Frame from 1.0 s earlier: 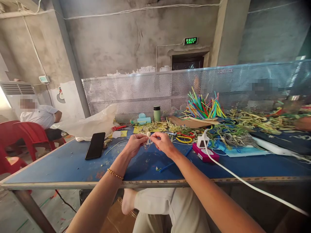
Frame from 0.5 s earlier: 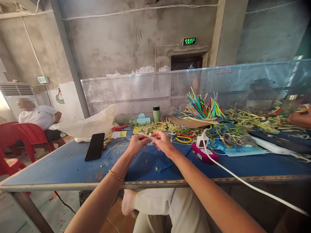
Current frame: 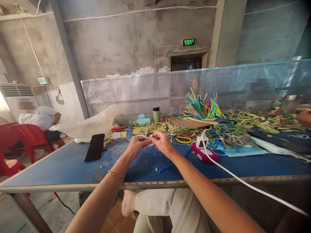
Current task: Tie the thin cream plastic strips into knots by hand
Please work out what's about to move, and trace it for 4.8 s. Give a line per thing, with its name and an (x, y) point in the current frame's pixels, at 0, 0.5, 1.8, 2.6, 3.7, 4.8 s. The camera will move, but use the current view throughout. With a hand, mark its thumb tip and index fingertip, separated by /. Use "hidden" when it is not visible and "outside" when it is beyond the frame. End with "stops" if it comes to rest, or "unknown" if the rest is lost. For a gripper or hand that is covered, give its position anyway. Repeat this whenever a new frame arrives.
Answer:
left hand: (153, 141)/(152, 142) (150, 139)/(149, 142) (151, 142)/(151, 145) (147, 138)/(147, 138) (150, 137)/(150, 137) (146, 136)/(148, 135)
right hand: (150, 137)/(151, 138) (150, 135)/(157, 144) (150, 138)/(150, 138) (151, 139)/(149, 142) (151, 138)/(150, 139) (147, 136)/(148, 140)

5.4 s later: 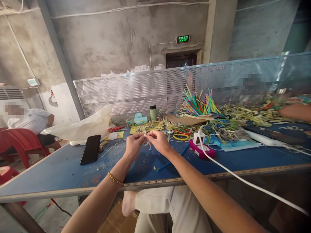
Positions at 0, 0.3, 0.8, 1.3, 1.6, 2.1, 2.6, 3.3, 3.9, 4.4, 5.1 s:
left hand: (147, 136)/(147, 137) (149, 138)/(149, 138) (151, 138)/(150, 138) (148, 135)/(146, 139) (145, 133)/(144, 137) (145, 134)/(143, 137) (152, 139)/(151, 141) (153, 141)/(152, 143) (148, 140)/(147, 141) (146, 141)/(145, 142) (149, 141)/(147, 142)
right hand: (147, 136)/(147, 139) (149, 137)/(147, 139) (151, 138)/(149, 139) (157, 132)/(155, 132) (145, 139)/(147, 141) (149, 139)/(145, 139) (151, 136)/(150, 138) (150, 139)/(150, 139) (147, 140)/(151, 144) (151, 137)/(148, 138) (147, 136)/(148, 138)

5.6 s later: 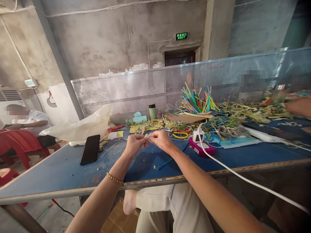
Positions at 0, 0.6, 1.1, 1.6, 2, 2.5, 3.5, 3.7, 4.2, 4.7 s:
thin cream plastic strip: (147, 137) (148, 139) (148, 139) (151, 140) (153, 143) (146, 136) (146, 138) (147, 138) (144, 136) (144, 136)
left hand: (150, 139)/(148, 141) (148, 139)/(148, 141) (148, 140)/(150, 143) (149, 144)/(151, 146) (156, 148)/(155, 149) (150, 139)/(149, 140) (148, 135)/(147, 138) (148, 135)/(146, 139) (144, 133)/(143, 136) (143, 133)/(143, 136)
right hand: (151, 139)/(151, 142) (151, 139)/(151, 142) (146, 138)/(147, 138) (149, 132)/(148, 132) (149, 133)/(149, 135) (147, 135)/(148, 137) (149, 135)/(150, 139) (150, 134)/(151, 138) (146, 135)/(150, 143) (147, 141)/(149, 145)

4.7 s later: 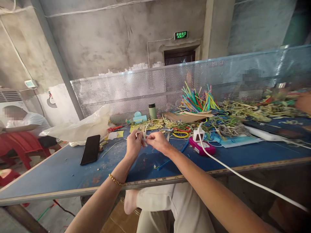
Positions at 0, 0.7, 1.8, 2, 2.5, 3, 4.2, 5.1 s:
left hand: (143, 133)/(143, 136) (146, 133)/(145, 135) (144, 133)/(145, 135) (146, 132)/(145, 135) (150, 135)/(147, 140) (151, 138)/(149, 141) (149, 138)/(146, 142) (148, 140)/(147, 140)
right hand: (147, 141)/(149, 144) (148, 132)/(149, 137) (149, 132)/(149, 135) (149, 132)/(149, 135) (150, 132)/(150, 134) (151, 132)/(152, 135) (151, 134)/(151, 139) (151, 140)/(152, 143)

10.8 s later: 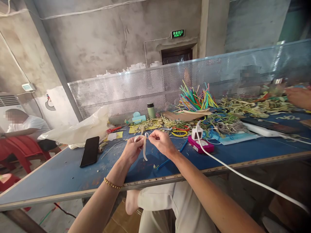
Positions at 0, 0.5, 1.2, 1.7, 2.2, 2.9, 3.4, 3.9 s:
left hand: (148, 139)/(145, 143) (148, 141)/(148, 143) (150, 139)/(149, 144) (151, 141)/(151, 143) (149, 139)/(147, 141) (151, 142)/(151, 142) (151, 145)/(151, 144) (152, 146)/(151, 145)

